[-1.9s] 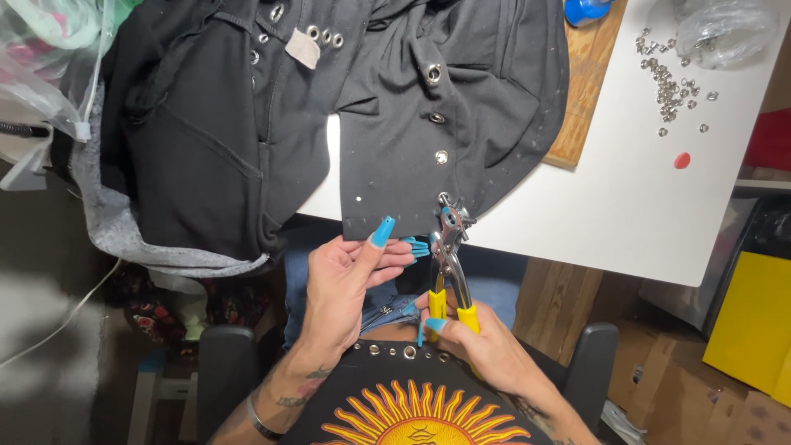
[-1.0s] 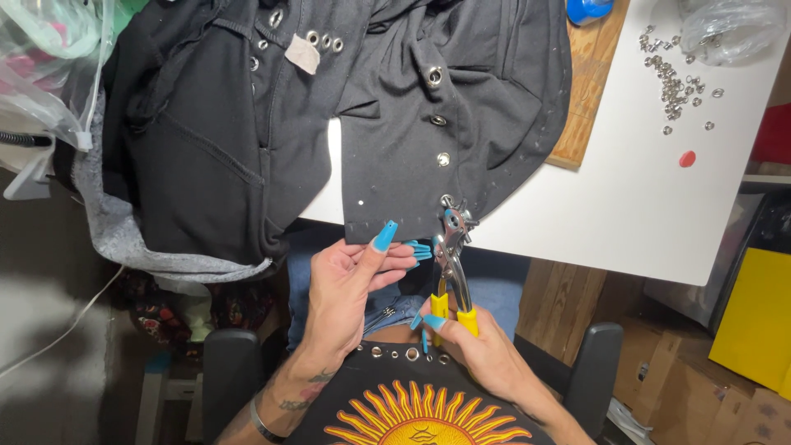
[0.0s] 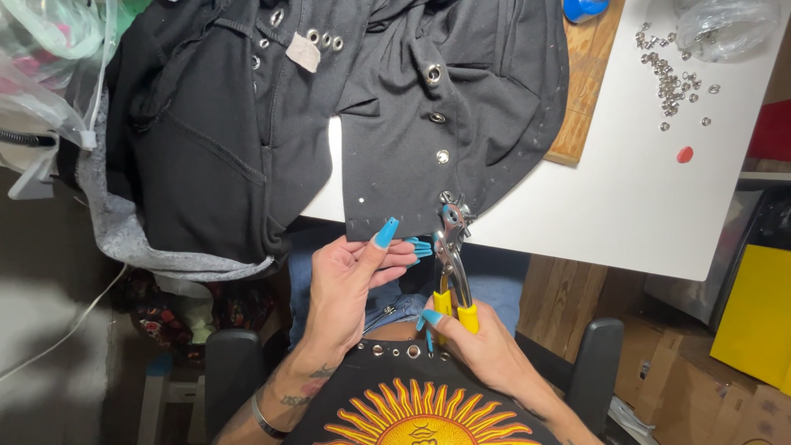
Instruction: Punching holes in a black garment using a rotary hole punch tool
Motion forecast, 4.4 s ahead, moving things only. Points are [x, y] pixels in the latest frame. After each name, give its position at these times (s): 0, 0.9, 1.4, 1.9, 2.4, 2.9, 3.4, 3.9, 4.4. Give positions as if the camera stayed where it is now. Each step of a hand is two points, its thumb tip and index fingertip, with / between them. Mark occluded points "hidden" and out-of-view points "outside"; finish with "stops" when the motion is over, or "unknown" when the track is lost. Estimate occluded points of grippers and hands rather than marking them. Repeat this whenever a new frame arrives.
rotary hole punch with yellow handles: [451, 266] [448, 268] [450, 275] [460, 279] [433, 275] [431, 271] [429, 270] stops
left hand: [386, 234]/[402, 244] [492, 308]/[475, 295] [489, 325]/[478, 299] [372, 239]/[372, 266] [359, 233]/[376, 244] [357, 230]/[374, 238] [358, 226]/[375, 237] [356, 227]/[373, 238] [459, 330]/[446, 301]
right hand: [436, 313]/[426, 323] [427, 327]/[435, 340] [436, 325]/[438, 336] [440, 341]/[421, 324] [416, 332]/[398, 320] [411, 325]/[395, 315] [416, 324]/[397, 320] [407, 316]/[407, 337] [413, 323]/[414, 331]

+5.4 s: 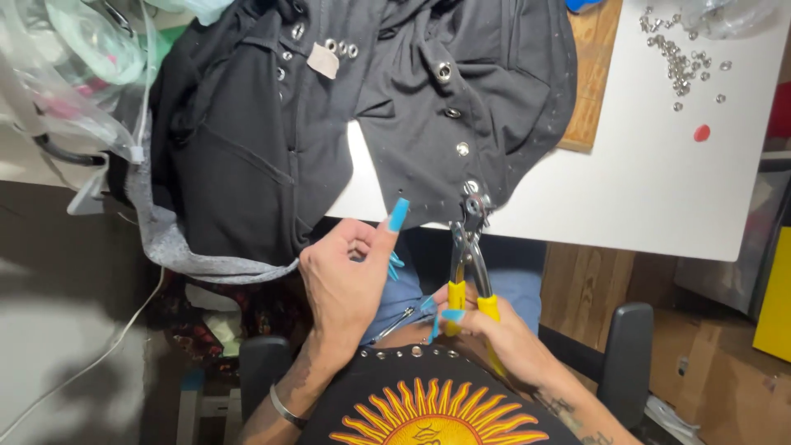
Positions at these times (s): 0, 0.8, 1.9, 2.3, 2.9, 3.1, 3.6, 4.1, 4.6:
rotary hole punch with yellow handles: [468, 257] [448, 267] [444, 268] [445, 269] [446, 268] [444, 268] [451, 266] [449, 263] [458, 263]
left hand: [399, 217]/[376, 254] [384, 242]/[394, 237] [385, 243]/[394, 239] [384, 243]/[395, 239] [394, 247]/[409, 246] [481, 302]/[471, 281] [486, 283]/[460, 284] [487, 288]/[467, 283] [390, 232]/[402, 229]
right hand: [451, 315]/[432, 307] [433, 329]/[414, 316] [434, 322]/[416, 318] [431, 318]/[416, 320] [430, 308]/[440, 333] [431, 316]/[430, 331] [449, 337]/[449, 347] [433, 324]/[433, 330] [445, 321]/[441, 328]

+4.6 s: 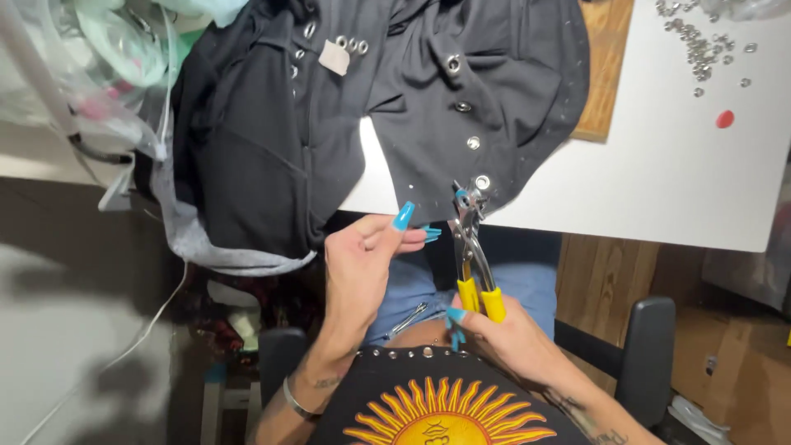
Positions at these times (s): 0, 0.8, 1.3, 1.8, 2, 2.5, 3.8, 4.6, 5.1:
rotary hole punch with yellow handles: [471, 255] [434, 258] [436, 259] [438, 256] [437, 259] [439, 258] [456, 260] [440, 261] [423, 261]
left hand: [402, 223]/[414, 221] [375, 227]/[388, 223] [378, 222]/[393, 221] [377, 223]/[392, 222] [377, 222]/[392, 223] [378, 227]/[391, 225] [386, 232]/[403, 226] [372, 224]/[380, 232] [372, 223]/[378, 231]
right hand: [457, 313]/[454, 319] [433, 314]/[413, 307] [434, 314]/[416, 306] [432, 309]/[419, 308] [432, 307]/[419, 310] [430, 304]/[447, 324] [441, 324]/[447, 330] [434, 338]/[414, 330] [427, 328]/[407, 327]

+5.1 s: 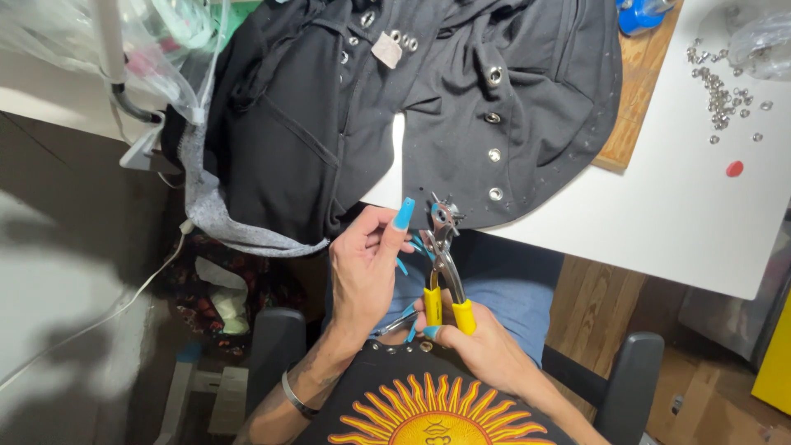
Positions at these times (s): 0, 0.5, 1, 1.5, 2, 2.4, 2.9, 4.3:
left hand: [403, 220]/[407, 229] [406, 219]/[412, 226] [406, 219]/[413, 224] [406, 220]/[413, 222] [461, 287]/[458, 265] [475, 307]/[453, 309] [385, 225]/[398, 240] [393, 230]/[407, 246]
right hand: [440, 331]/[417, 328] [438, 326]/[419, 319] [436, 322]/[425, 319] [434, 322]/[419, 319] [420, 329]/[411, 315] [423, 335]/[426, 334] [421, 324]/[427, 328] [428, 330]/[398, 314]

